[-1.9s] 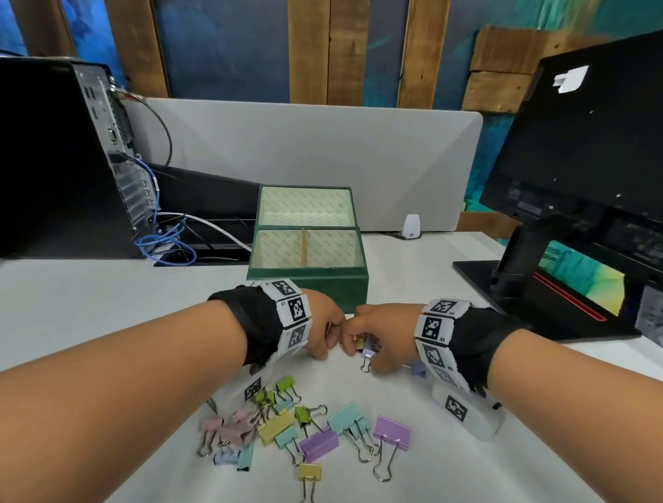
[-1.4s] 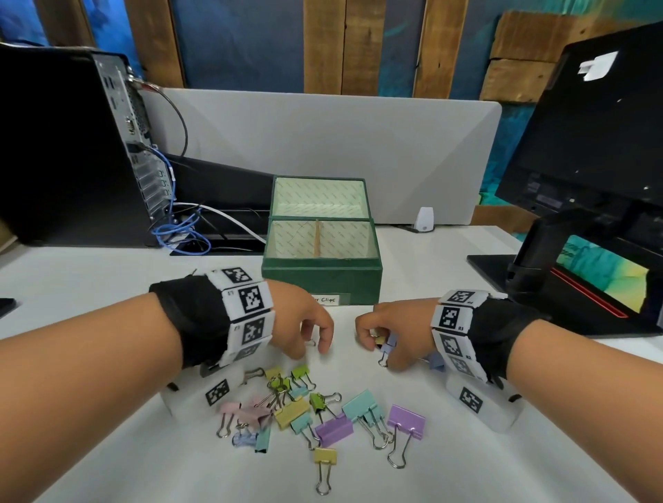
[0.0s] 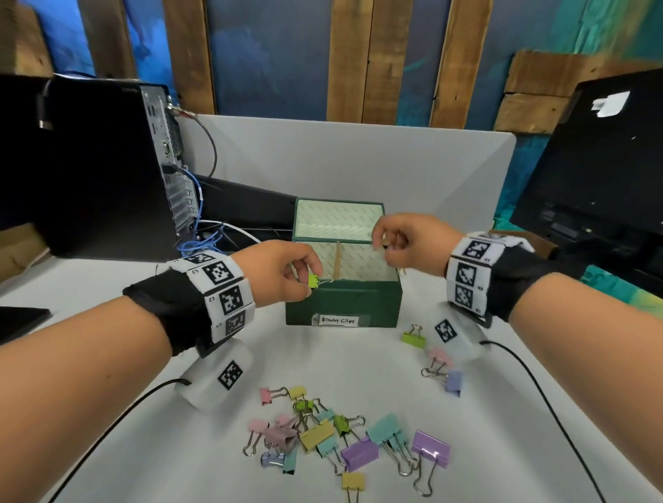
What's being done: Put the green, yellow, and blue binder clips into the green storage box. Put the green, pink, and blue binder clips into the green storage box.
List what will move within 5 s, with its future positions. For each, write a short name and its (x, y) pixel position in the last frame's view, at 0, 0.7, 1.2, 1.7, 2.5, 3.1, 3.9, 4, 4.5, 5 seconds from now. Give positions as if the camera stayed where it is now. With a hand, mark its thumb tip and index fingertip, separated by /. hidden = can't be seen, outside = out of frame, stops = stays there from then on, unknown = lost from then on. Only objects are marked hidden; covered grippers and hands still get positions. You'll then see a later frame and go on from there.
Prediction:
large pink binder clip: (281, 437) (281, 437) (281, 437) (281, 437) (281, 437) (281, 437) (281, 437) (281, 437) (283, 432) (289, 422)
small blue binder clip: (272, 458) (272, 458) (272, 458) (272, 458) (272, 458) (272, 458) (272, 458) (272, 458) (272, 458) (279, 488)
small teal binder clip: (290, 460) (290, 460) (290, 460) (290, 460) (290, 460) (290, 460) (290, 460) (290, 460) (290, 460) (298, 434)
small green binder clip: (313, 280) (361, 244) hidden hidden hidden hidden hidden hidden hidden hidden
green binder clip: (413, 339) (413, 339) (413, 339) (414, 337) (315, 235) hidden hidden hidden hidden hidden
pink and blue binder clips: (446, 371) (446, 371) (447, 358) (454, 359) (450, 354) (399, 273) hidden hidden hidden hidden
left hand: (311, 289)/(326, 275) (359, 247)/(365, 234) (412, 312)/(421, 301) (407, 348)/(423, 330) (321, 255)/(326, 242) (306, 282)/(309, 271) (276, 409)/(300, 372) (286, 424)/(303, 375) (282, 446)/(303, 384) (304, 481)/(327, 380)
right hand: (384, 253)/(373, 247) (410, 295)/(404, 292) (440, 395)/(424, 343) (457, 383)/(419, 354) (450, 379)/(425, 350) (400, 297)/(376, 266) (317, 276)/(302, 265) (322, 317)/(304, 311) (334, 424)/(291, 387) (435, 477)/(355, 403)

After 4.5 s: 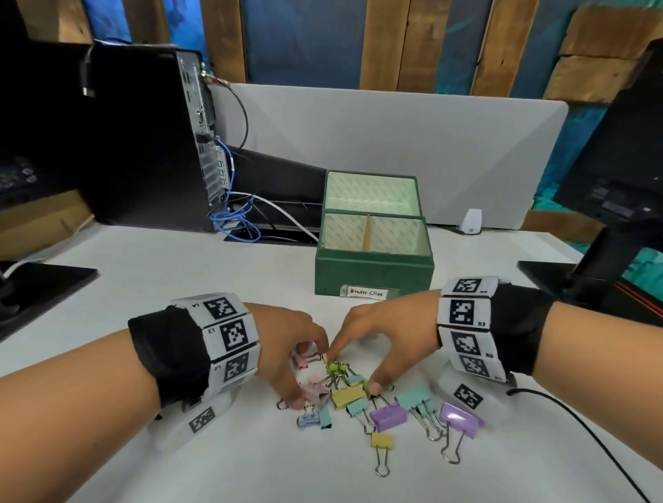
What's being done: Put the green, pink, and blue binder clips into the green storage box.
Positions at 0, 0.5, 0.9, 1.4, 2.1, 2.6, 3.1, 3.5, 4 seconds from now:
large purple binder clip: (459, 420) (451, 417) (407, 372) (414, 365) (419, 374) stops
large purple binder clip: (388, 417) (388, 417) (374, 400) (373, 384) stops
large yellow binder clip: (348, 395) (348, 395) (342, 372) (343, 343) (337, 346) (364, 329) (355, 289) (328, 271) (326, 274)
large teal binder clip: (412, 397) (412, 397) (382, 358) (375, 341) (392, 337) (396, 327) (399, 293) (364, 211) hidden
large pink binder clip: (314, 392) (320, 382) hidden hidden hidden hidden (329, 352) stops
small pink binder clip: (300, 361) hidden hidden hidden hidden hidden hidden (319, 323) (319, 323)
small blue binder clip: (308, 420) (311, 440) (317, 402) (323, 364) (332, 373) stops
small teal binder clip: (357, 407) (357, 407) (349, 386) (352, 372) stops
small teal binder clip: (324, 417) (330, 394) (335, 378) (339, 360) hidden hidden (344, 365) stops
small green binder clip: (370, 389) (370, 389) (362, 370) hidden hidden hidden (353, 343) stops
small green binder clip: (336, 368) (336, 368) (340, 349) (339, 323) stops
left hand: (312, 404)/(332, 351) (335, 436)/(356, 347) (345, 407)/(362, 345) (339, 342)/(359, 316) (333, 356)/(361, 338) (367, 344)/(371, 316) (366, 301)/(357, 278) (340, 282)/(332, 257) (336, 284)/(335, 258)
right hand: (363, 388)/(321, 352) (464, 445)/(384, 371) (392, 401)/(353, 353) (375, 349)/(357, 334) (390, 350)/(366, 338) (398, 318)/(385, 321) (392, 284)/(381, 269) (361, 213)/(351, 198) (389, 271)/(379, 263)

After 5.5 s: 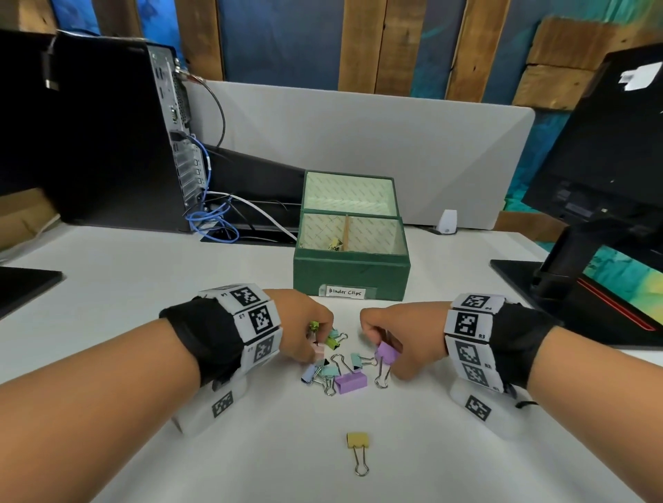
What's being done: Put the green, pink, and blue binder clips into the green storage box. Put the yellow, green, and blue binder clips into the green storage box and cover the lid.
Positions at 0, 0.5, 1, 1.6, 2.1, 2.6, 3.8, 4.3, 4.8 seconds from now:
large purple binder clip: (386, 354) (372, 236) hidden hidden hidden hidden (306, 241) stops
large purple binder clip: (350, 382) (350, 382) (350, 382) (354, 381) (377, 316) (356, 196) hidden hidden hidden
small yellow binder clip: (357, 441) (357, 441) (357, 441) (357, 441) (357, 441) (357, 441) (363, 391) (355, 354) hidden
small green binder clip: (333, 342) (333, 342) (333, 342) (333, 342) (333, 342) (333, 342) (333, 342) (333, 342) (323, 332)
small green binder clip: (318, 321) (318, 321) (318, 321) (318, 321) (318, 321) (318, 321) (318, 321) (318, 321) (334, 336)
left hand: (322, 353)/(325, 339) (308, 347)/(311, 339) (307, 348)/(315, 327) (299, 261)/(304, 250) (327, 227)/(323, 216) (281, 306)/(279, 295) (307, 351)/(305, 313) (314, 348)/(321, 312) (318, 334)/(320, 308)
right hand: (391, 370)/(381, 343) (361, 251)/(353, 238) (339, 225)/(335, 210) (358, 391)/(327, 383) (373, 335)/(358, 327) (349, 207)/(348, 189) (361, 403)/(349, 401) (346, 367)/(336, 317) (332, 349)/(325, 328)

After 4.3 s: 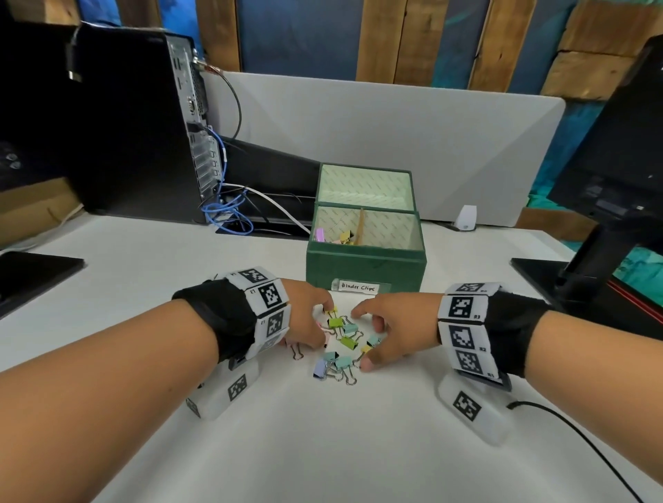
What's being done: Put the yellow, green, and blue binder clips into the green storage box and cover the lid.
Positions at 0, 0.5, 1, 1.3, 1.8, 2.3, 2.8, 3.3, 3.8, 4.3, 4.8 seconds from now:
small yellow binder clip: (367, 351) hidden hidden hidden (365, 332) (365, 332) (364, 338) (375, 330) hidden hidden hidden
small green binder clip: (348, 342) (334, 327) (326, 328) (328, 339) (328, 339) (328, 339) (328, 339) (328, 339) (328, 339) (328, 339) (343, 340)
small green binder clip: (335, 323) (347, 332) (364, 339) (366, 331) (375, 233) hidden hidden hidden hidden hidden hidden
left hand: (325, 342)/(333, 306) (330, 329)/(332, 303) (334, 348)/(334, 319) (327, 344)/(321, 331) (314, 324)/(315, 325) (316, 324)/(324, 321) (318, 312)/(323, 302) (366, 224)/(373, 218) (400, 212)/(400, 210) (308, 313)/(310, 293) (326, 413)/(329, 352)
right hand: (357, 363)/(348, 312) (344, 344)/(337, 323) (367, 347)/(357, 339) (367, 335)/(360, 331) (377, 235)/(369, 230) (369, 247)/(365, 241) (363, 346)/(350, 337) (377, 332)/(364, 321) (392, 308)/(391, 309) (389, 214)/(383, 206) (339, 380)/(309, 344)

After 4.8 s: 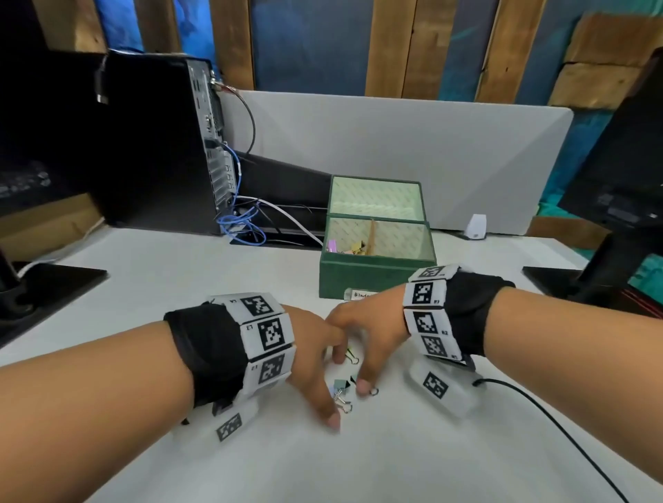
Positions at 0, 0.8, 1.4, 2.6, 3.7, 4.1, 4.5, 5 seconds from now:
green storage box: (376, 247) (376, 247) (376, 247) (376, 247) (358, 295) (368, 291) (365, 303) (367, 297)
small teal binder clip: (366, 371) (377, 361) hidden hidden hidden hidden hidden hidden
small teal binder clip: (341, 386) (328, 358) (326, 355) hidden hidden hidden hidden hidden
small green binder clip: (357, 349) (380, 350) hidden hidden hidden hidden hidden hidden
left hand: (342, 422)/(344, 361) (325, 372)/(340, 366) (320, 360)/(335, 356) (357, 229)/(362, 200) (301, 293)/(302, 245) (268, 187)/(280, 213) (333, 246)/(324, 230) (337, 246)/(322, 227)
right hand: (355, 388)/(324, 353) (378, 369)/(371, 351) (410, 326)/(401, 328) (436, 233)/(433, 231) (393, 209)/(403, 231) (435, 161)/(420, 168) (398, 305)/(385, 250) (397, 298)/(388, 243)

